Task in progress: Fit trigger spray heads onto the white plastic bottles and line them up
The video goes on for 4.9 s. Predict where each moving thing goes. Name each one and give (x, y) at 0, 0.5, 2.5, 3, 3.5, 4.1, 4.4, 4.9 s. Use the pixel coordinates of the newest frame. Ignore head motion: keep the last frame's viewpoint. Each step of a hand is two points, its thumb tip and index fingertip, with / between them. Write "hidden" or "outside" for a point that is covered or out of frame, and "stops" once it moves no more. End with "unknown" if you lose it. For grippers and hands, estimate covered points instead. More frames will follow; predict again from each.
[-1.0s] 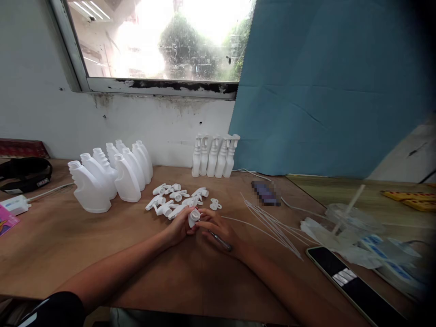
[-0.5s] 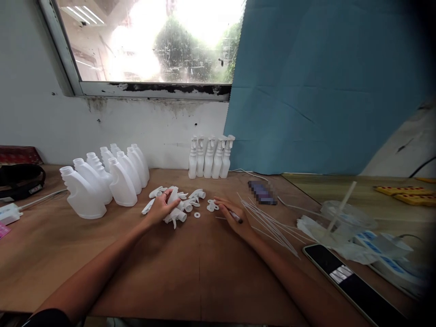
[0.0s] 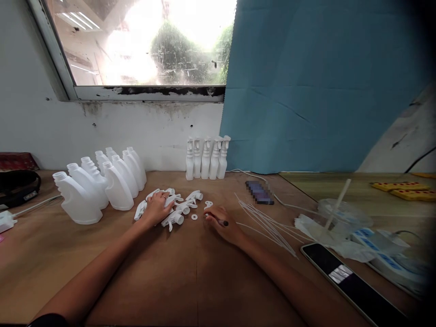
pen-like pick tool: (219, 220) (223, 218) (267, 185) hidden hidden (236, 195) (216, 222) (226, 228)
white plastic bottle: (189, 167) (189, 167) hidden (110, 201) stops
white trigger spray head: (190, 144) (190, 144) (284, 166) (251, 182) (236, 192) (227, 184) (199, 216) (195, 219)
left hand: (173, 202)/(171, 194) (190, 180)/(191, 168) unknown
right hand: (207, 216)/(203, 215) (213, 213)/(213, 212) (293, 174)/(266, 171) (250, 185)/(251, 188) (239, 198)/(238, 191) (230, 189)/(230, 183) (208, 221)/(202, 209) (212, 218)/(205, 219)

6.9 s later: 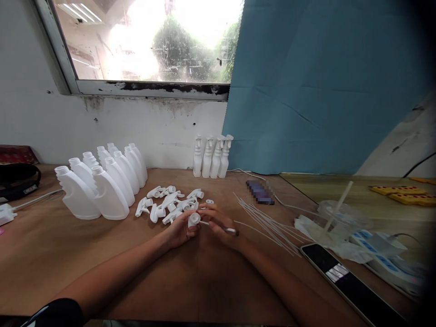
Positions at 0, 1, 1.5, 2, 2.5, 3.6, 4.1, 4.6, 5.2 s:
pen-like pick tool: (223, 228) (241, 203) (256, 199) (258, 200) (254, 202) (246, 206) (263, 184) (277, 188) (260, 193)
white trigger spray head: (194, 220) (176, 204) (172, 205) hidden hidden hidden hidden hidden hidden
white plastic bottle: (198, 164) (198, 164) (198, 164) (198, 164) (195, 162) (193, 266) (130, 258) (60, 215) (70, 209)
white trigger spray head: (198, 142) (198, 142) (198, 142) (198, 142) (197, 139) (240, 194) (274, 172) (257, 181) (254, 181)
left hand: (197, 212)/(198, 216) (182, 207)/(182, 199) (181, 203)/(182, 198) (202, 172)/(198, 163) (198, 163)/(192, 159) (195, 254)/(213, 246) (122, 260)/(128, 233) (87, 217)/(39, 209) (120, 223)/(107, 205)
right hand: (210, 223)/(200, 216) (229, 198)/(230, 216) (249, 191)/(247, 206) (251, 192)/(247, 206) (247, 193)/(243, 203) (238, 205)/(222, 204) (274, 180)/(272, 172) (261, 181)/(266, 189) (254, 188)/(252, 183)

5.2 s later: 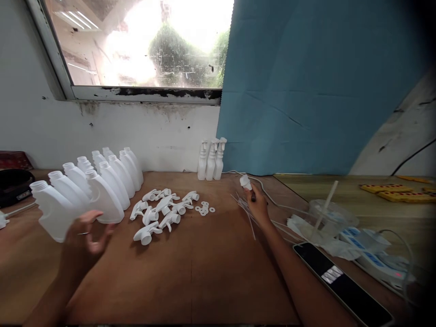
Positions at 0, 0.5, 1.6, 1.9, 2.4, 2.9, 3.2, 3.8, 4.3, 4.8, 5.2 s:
pen-like pick tool: (252, 194) (239, 201) (213, 200) (213, 215) (216, 213) (206, 227) (213, 217) (205, 234) (219, 214) (231, 207) (232, 206)
white trigger spray head: (245, 183) (230, 188) (202, 189) (196, 200) (183, 209) (185, 214) (187, 219) (183, 217) (182, 211) (180, 211) (178, 217)
left hand: (113, 227)/(100, 209) (165, 229)/(153, 202) (181, 205)/(175, 192) (187, 205)/(189, 201) (183, 203)/(186, 206) (188, 204)/(184, 206) (192, 208)/(189, 208) (189, 205)/(186, 210) (188, 213)/(186, 206) (183, 213)/(180, 200) (201, 178)/(196, 173)
right hand: (246, 189)/(245, 185) (232, 195)/(230, 188) (207, 195)/(204, 189) (204, 209)/(199, 199) (204, 205)/(201, 210) (195, 220)/(196, 225) (198, 214)/(202, 219) (189, 231)/(183, 220) (209, 207)/(202, 203) (224, 197)/(217, 201) (225, 196)/(219, 203)

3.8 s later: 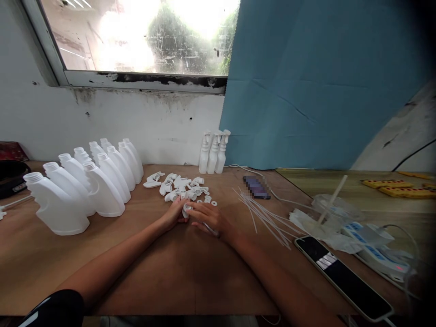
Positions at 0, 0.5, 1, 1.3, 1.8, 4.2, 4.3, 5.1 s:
pen-like pick tool: (209, 228) (223, 208) (234, 201) (236, 199) (237, 200) (262, 178) (260, 177) (222, 213)
white plastic bottle: (203, 161) (203, 161) (203, 161) (203, 161) (202, 159) (99, 208) stops
white trigger spray head: (206, 137) (206, 137) (206, 137) (206, 137) (203, 136) (256, 175) (254, 174) (209, 197)
left hand: (192, 198)/(188, 203) (191, 206)/(188, 200) (186, 206)/(182, 193) (204, 171)/(199, 165) (204, 160)/(198, 153) (118, 216)/(82, 206) (119, 216)/(81, 205) (205, 210)/(201, 215)
right hand: (193, 224)/(186, 214) (213, 201)/(205, 196) (228, 191)/(220, 195) (229, 190)/(222, 196) (230, 190)/(223, 195) (255, 178)/(256, 183) (254, 177)/(254, 182) (213, 204)/(210, 195)

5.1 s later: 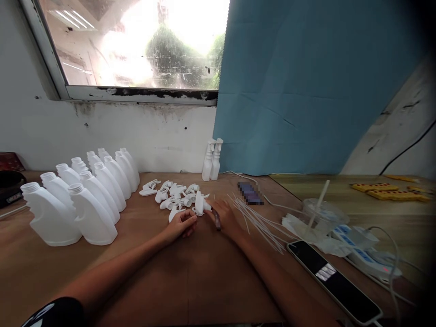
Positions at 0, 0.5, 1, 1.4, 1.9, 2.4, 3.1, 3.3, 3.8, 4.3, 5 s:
pen-like pick tool: (215, 219) (210, 225) (214, 223) (211, 231) (210, 233) (208, 232) (222, 215) (225, 209) (229, 211) (231, 207) hidden
white trigger spray head: (201, 203) (185, 214) (183, 218) (183, 222) (183, 224) (180, 221) (159, 197) (159, 199) (160, 198) hidden hidden
white plastic bottle: (206, 168) (206, 168) (206, 168) (206, 168) (206, 168) (206, 168) (206, 168) (206, 168) (206, 168) (208, 166) (206, 223)
white trigger spray head: (211, 145) (211, 145) (211, 145) (211, 145) (211, 145) (211, 145) (211, 145) (211, 145) (211, 145) (211, 145) (228, 180)
left hand: (198, 217)/(194, 222) (190, 214)/(189, 210) (186, 208)/(186, 216) (188, 213)/(185, 215) (189, 216)/(186, 217) (185, 213)/(187, 219) (166, 196)/(163, 200) (161, 196)/(159, 206) (163, 196)/(162, 193) (214, 168)/(204, 161) (199, 209)/(207, 203)
right hand: (206, 211)/(203, 202) (198, 218)/(194, 205) (197, 219)/(197, 218) (197, 225)/(197, 227) (197, 228)/(197, 232) (192, 229)/(189, 227) (209, 208)/(208, 210) (214, 204)/(213, 207) (216, 203)/(215, 206) (222, 198)/(218, 205) unknown

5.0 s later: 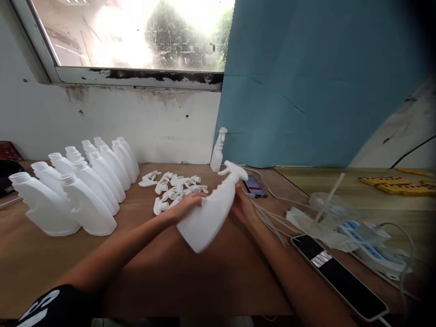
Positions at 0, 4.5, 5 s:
pen-like pick tool: hidden (240, 196) (209, 222)
white plastic bottle: (208, 216) (17, 236) (17, 236)
white trigger spray head: (234, 172) (229, 183) (186, 213)
left hand: (201, 202)/(209, 196) (199, 305)/(202, 290) (192, 208)/(193, 205)

